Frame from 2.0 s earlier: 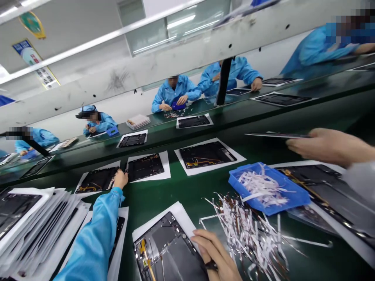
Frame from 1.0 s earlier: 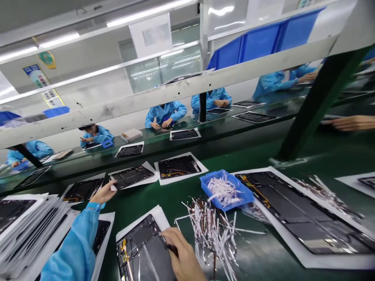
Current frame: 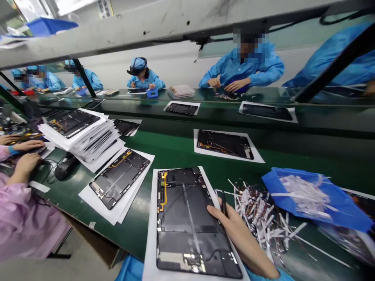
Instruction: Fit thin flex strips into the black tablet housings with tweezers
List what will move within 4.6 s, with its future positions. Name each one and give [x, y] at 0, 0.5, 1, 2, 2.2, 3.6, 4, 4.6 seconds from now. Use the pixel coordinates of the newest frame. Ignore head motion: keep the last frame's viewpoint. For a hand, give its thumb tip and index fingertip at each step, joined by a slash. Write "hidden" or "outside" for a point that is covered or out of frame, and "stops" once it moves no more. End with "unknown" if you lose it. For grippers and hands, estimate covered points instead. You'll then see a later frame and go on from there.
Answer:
black tweezers: [224, 205] [257, 218] [268, 225] [310, 227] [339, 235] [200, 243] [200, 239] [198, 235]
thin copper flex strip: hidden hidden hidden hidden [289, 224] [170, 217] [172, 212] [175, 214]
right hand: [207, 202]/[204, 196] [239, 211]/[242, 212] [262, 224]/[263, 233] [284, 215]/[286, 231] [297, 216]/[291, 222] [180, 240]/[184, 239] [181, 235]/[185, 238] [180, 231]/[184, 230]

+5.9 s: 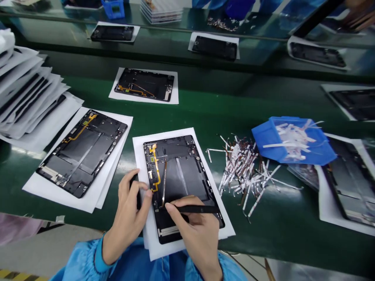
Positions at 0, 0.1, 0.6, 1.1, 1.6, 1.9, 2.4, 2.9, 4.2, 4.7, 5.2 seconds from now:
black tweezers: [193, 209] [192, 206] [188, 206] [188, 207] [188, 206] [187, 205] [188, 209] [163, 213] outside [344, 141] [178, 209]
thin copper flex strip: [164, 183] [165, 182] [168, 181] [170, 181] [170, 182] [169, 183] [136, 229] [146, 222] hidden hidden hidden
left hand: [147, 191]/[148, 190] [147, 198]/[149, 199] [149, 202]/[150, 203] [149, 202]/[151, 203] [149, 202]/[150, 204] [151, 202]/[151, 204] [147, 208]/[156, 201] [140, 236]/[151, 231] [153, 208]/[151, 191] [145, 220]/[141, 182] [148, 240]/[142, 176]
right hand: [169, 203]/[174, 207] [168, 201]/[173, 205] [166, 199]/[171, 205] [167, 199]/[170, 205] [166, 201]/[170, 204] [166, 201]/[169, 204] [175, 202]/[171, 208] [163, 206]/[155, 206] outside [314, 133]/[303, 129] [176, 190]/[163, 195]

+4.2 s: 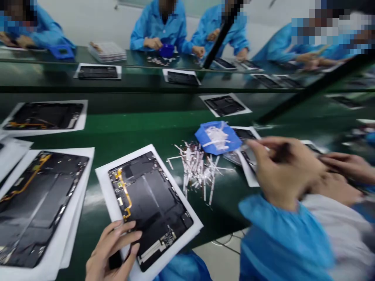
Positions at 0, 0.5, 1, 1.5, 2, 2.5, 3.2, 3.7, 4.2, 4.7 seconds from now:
black tweezers: [282, 152] [227, 141] [143, 229] [147, 193] [147, 190] [146, 189] [145, 186] [143, 184] [150, 179] [148, 182]
thin copper flex strip: hidden hidden hidden [139, 215] [140, 212] [140, 211] [139, 209] [139, 205] stops
left hand: [128, 238]/[118, 221] [117, 255]/[108, 215] [120, 277]/[109, 208] outside/[136, 230] outside/[138, 227] outside/[138, 227] [128, 248]/[140, 228] [141, 277]/[141, 215] [143, 237]/[138, 189] [142, 223]/[138, 187]
right hand: [248, 140]/[246, 141] [215, 139]/[211, 137] [139, 211]/[129, 221] [138, 191]/[131, 191] [141, 188]/[134, 188] [142, 187]/[134, 187] [137, 185]/[137, 186] [137, 185]/[134, 179] [140, 177]/[139, 179] [140, 176]/[139, 180]

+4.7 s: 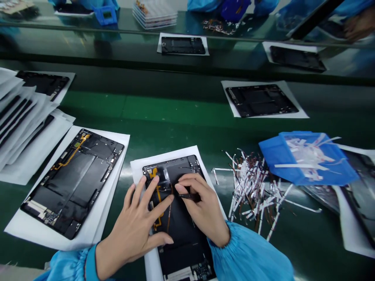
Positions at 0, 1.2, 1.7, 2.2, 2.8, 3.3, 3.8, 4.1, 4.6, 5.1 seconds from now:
black tweezers: [189, 196] [190, 193] [218, 265] outside outside outside outside [239, 243] [224, 241] [226, 240]
thin copper flex strip: [170, 212] [169, 212] [172, 227] stops
black flex strip with white backing: hidden hidden hidden outside outside [218, 276] [215, 261] [201, 227] [191, 213] [190, 210]
left hand: [172, 237]/[173, 195] [164, 222]/[172, 195] outside outside outside unknown

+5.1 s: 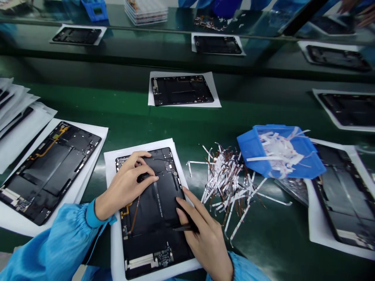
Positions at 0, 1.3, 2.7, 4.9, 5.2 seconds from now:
black tablet housing: [155, 211] [155, 211] [82, 74] outside outside
black tablet housing: [182, 90] [182, 90] [182, 90] [152, 212] [153, 202]
white protective sheet: [154, 213] [154, 213] [76, 75] outside outside
white protective sheet: [185, 90] [185, 90] [185, 90] [157, 215] [156, 208]
black tweezers: [185, 227] [162, 203] [211, 185] [197, 202] [219, 208]
black flex strip with white backing: [159, 200] [158, 213] hidden hidden hidden
left hand: [154, 176]/[154, 177] [134, 153]/[135, 154] [88, 64]/[82, 56] [102, 254]/[108, 242] [126, 216]/[119, 191]
right hand: [181, 210]/[175, 199] [171, 193]/[145, 181] [206, 172]/[193, 166] [178, 197]/[181, 184] [201, 201]/[205, 194]

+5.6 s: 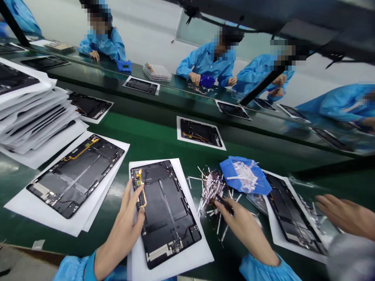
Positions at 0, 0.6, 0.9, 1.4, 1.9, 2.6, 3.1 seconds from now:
black tweezers: [224, 205] [216, 199] [234, 203] [192, 226] [189, 225] [189, 219] [184, 217]
thin copper flex strip: hidden hidden [218, 199] [140, 197] [149, 198] [168, 199] [168, 203]
left hand: [140, 206]/[143, 185] [145, 196]/[145, 182] [144, 197]/[146, 187] [159, 209]/[162, 210] [160, 207]/[165, 210] [157, 230]/[164, 224] [153, 229]/[157, 217]
right hand: [218, 199]/[221, 200] [212, 198]/[210, 199] [221, 200]/[221, 205] [177, 222]/[169, 235] [168, 227]/[171, 227] [171, 218]/[174, 218] [166, 216]/[169, 217]

